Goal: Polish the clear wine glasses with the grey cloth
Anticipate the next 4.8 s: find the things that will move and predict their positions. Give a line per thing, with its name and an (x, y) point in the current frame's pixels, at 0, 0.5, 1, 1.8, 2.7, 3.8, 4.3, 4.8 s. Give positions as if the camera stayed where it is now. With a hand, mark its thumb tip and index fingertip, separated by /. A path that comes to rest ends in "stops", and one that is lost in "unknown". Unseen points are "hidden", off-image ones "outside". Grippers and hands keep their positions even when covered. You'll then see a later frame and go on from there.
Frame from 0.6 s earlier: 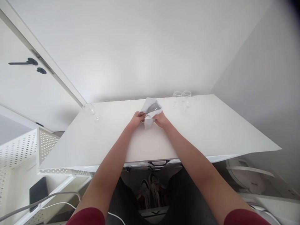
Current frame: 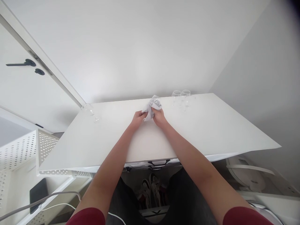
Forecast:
grey cloth: (151, 108) (147, 116) (147, 121) (147, 123) (143, 119) (150, 116) (146, 116) (145, 117)
clear wine glass: (152, 106) (144, 107) (143, 109) (142, 111) (136, 111) (138, 111) (130, 109) (130, 109)
left hand: (149, 113)/(150, 116) (139, 106)/(143, 105) (142, 107)/(147, 107) (143, 111)/(147, 110) (137, 107)/(139, 108) (142, 113)/(137, 106) (125, 105)/(124, 104) (124, 105)/(124, 104)
right hand: (151, 105)/(150, 105) (144, 112)/(144, 112) (141, 117)/(141, 115) (141, 121)/(140, 118) (139, 115)/(140, 116) (148, 112)/(150, 111) (149, 116)/(146, 115) (148, 119)/(143, 117)

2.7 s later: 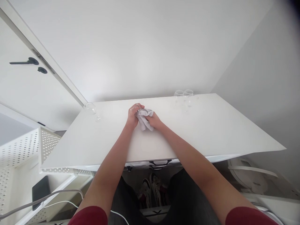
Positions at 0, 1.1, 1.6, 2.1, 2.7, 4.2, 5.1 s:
grey cloth: (145, 119) (152, 115) (148, 116) (147, 116) (150, 115) (149, 112) (151, 111)
left hand: (139, 107)/(142, 107) (144, 112)/(139, 105) (127, 104)/(126, 103) (126, 103)/(126, 103) (138, 107)/(134, 103) (141, 110)/(135, 104) (136, 105)/(132, 103)
right hand: (142, 114)/(142, 115) (150, 111)/(152, 110) (151, 115)/(148, 114) (150, 118)/(145, 116) (153, 114)/(152, 112) (152, 111)/(150, 108) (149, 113)/(146, 109)

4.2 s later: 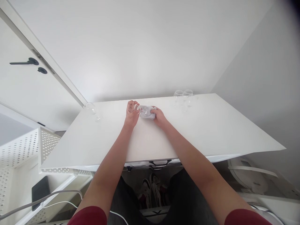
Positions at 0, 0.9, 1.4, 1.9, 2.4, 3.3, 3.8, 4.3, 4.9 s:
grey cloth: (149, 112) (150, 111) (144, 122) (144, 121) (155, 120) (165, 117) (171, 115) (169, 113) (168, 114)
clear wine glass: (137, 109) (135, 109) (138, 109) (141, 108) (159, 105) (178, 102) stops
left hand: (140, 110)/(134, 104) (136, 105)/(131, 103) (145, 108)/(140, 104) (148, 110)/(143, 104) (139, 105)/(139, 103) (117, 108)/(119, 111) (113, 112)/(114, 116) (104, 117)/(104, 120) (86, 113)/(92, 110)
right hand: (151, 112)/(150, 109) (148, 113)/(146, 109) (144, 123)/(139, 118) (144, 123)/(141, 120) (155, 121)/(156, 116) (169, 118)/(172, 116) (170, 116)/(173, 113) (168, 114)/(169, 113) (167, 115)/(168, 115)

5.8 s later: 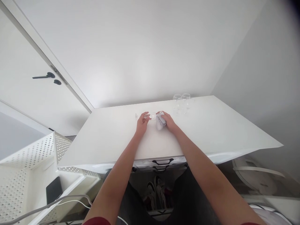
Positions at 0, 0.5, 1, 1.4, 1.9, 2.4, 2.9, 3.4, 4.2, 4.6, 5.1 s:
grey cloth: (160, 121) (155, 119) (154, 120) (153, 121) (157, 119) (154, 119) (163, 122) (165, 121) (164, 117) (159, 117) (157, 122)
left hand: (149, 116)/(149, 113) (148, 117)/(147, 112) (152, 121)/(152, 117) (148, 116)/(147, 118) (149, 118)/(150, 115) (148, 117)/(148, 117) (145, 115)/(146, 114) (143, 115)/(142, 112) (150, 120)/(148, 122) (151, 119)/(149, 125) (152, 121)/(147, 123)
right hand: (160, 115)/(157, 115) (157, 117)/(155, 116) (157, 119)/(160, 117) (154, 122)/(160, 121) (159, 116)/(163, 117) (159, 122)/(163, 122) (162, 114)/(162, 115) (163, 114)/(162, 116) (169, 107)/(162, 113) (162, 112)/(160, 113) (161, 114)/(166, 120)

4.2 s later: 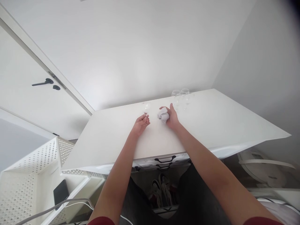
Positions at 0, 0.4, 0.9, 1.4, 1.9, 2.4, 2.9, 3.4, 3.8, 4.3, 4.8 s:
grey cloth: (163, 114) (158, 114) (156, 119) (153, 124) (159, 116) (157, 115) (156, 114) (157, 114) (156, 113) (155, 115) (156, 116)
clear wine glass: (146, 111) (146, 112) (143, 111) (139, 110) (142, 111) (154, 115) stops
left hand: (148, 118)/(147, 121) (149, 117)/(148, 123) (151, 119)/(146, 122) (145, 116)/(142, 120) (145, 114)/(146, 121) (154, 120)/(154, 127) (153, 119)/(152, 125) (151, 118)/(154, 119) (153, 119)/(150, 118) (152, 119)/(148, 119) (155, 120)/(150, 119)
right hand: (168, 104)/(161, 110) (160, 109)/(159, 111) (159, 111)/(165, 117) (156, 114)/(157, 115) (164, 106)/(164, 108) (165, 106)/(160, 107) (159, 113)/(157, 107) (158, 112)/(156, 110) (157, 113)/(156, 108) (155, 114)/(154, 111) (155, 114)/(154, 111)

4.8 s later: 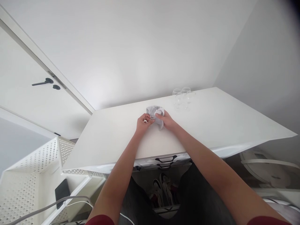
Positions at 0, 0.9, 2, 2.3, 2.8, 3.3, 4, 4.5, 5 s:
grey cloth: (156, 115) (155, 115) (155, 115) (154, 116) (153, 119) (154, 121) (153, 118) (157, 122) (155, 119)
clear wine glass: (153, 114) (152, 112) (151, 113) (147, 112) (145, 111) (147, 111) (145, 115) stops
left hand: (155, 120)/(151, 119) (153, 119)/(151, 119) (153, 118)/(152, 119) (151, 117)/(151, 119) (150, 120)/(144, 122) (154, 121)/(149, 112) (147, 115)/(145, 111) (148, 115)/(147, 112) (147, 114)/(145, 110)
right hand: (155, 114)/(154, 111) (155, 113)/(151, 112) (154, 114)/(152, 112) (159, 109)/(149, 114) (153, 118)/(152, 117) (154, 120)/(151, 118) (152, 121)/(153, 117) (154, 116)/(155, 117) (153, 118)/(155, 115)

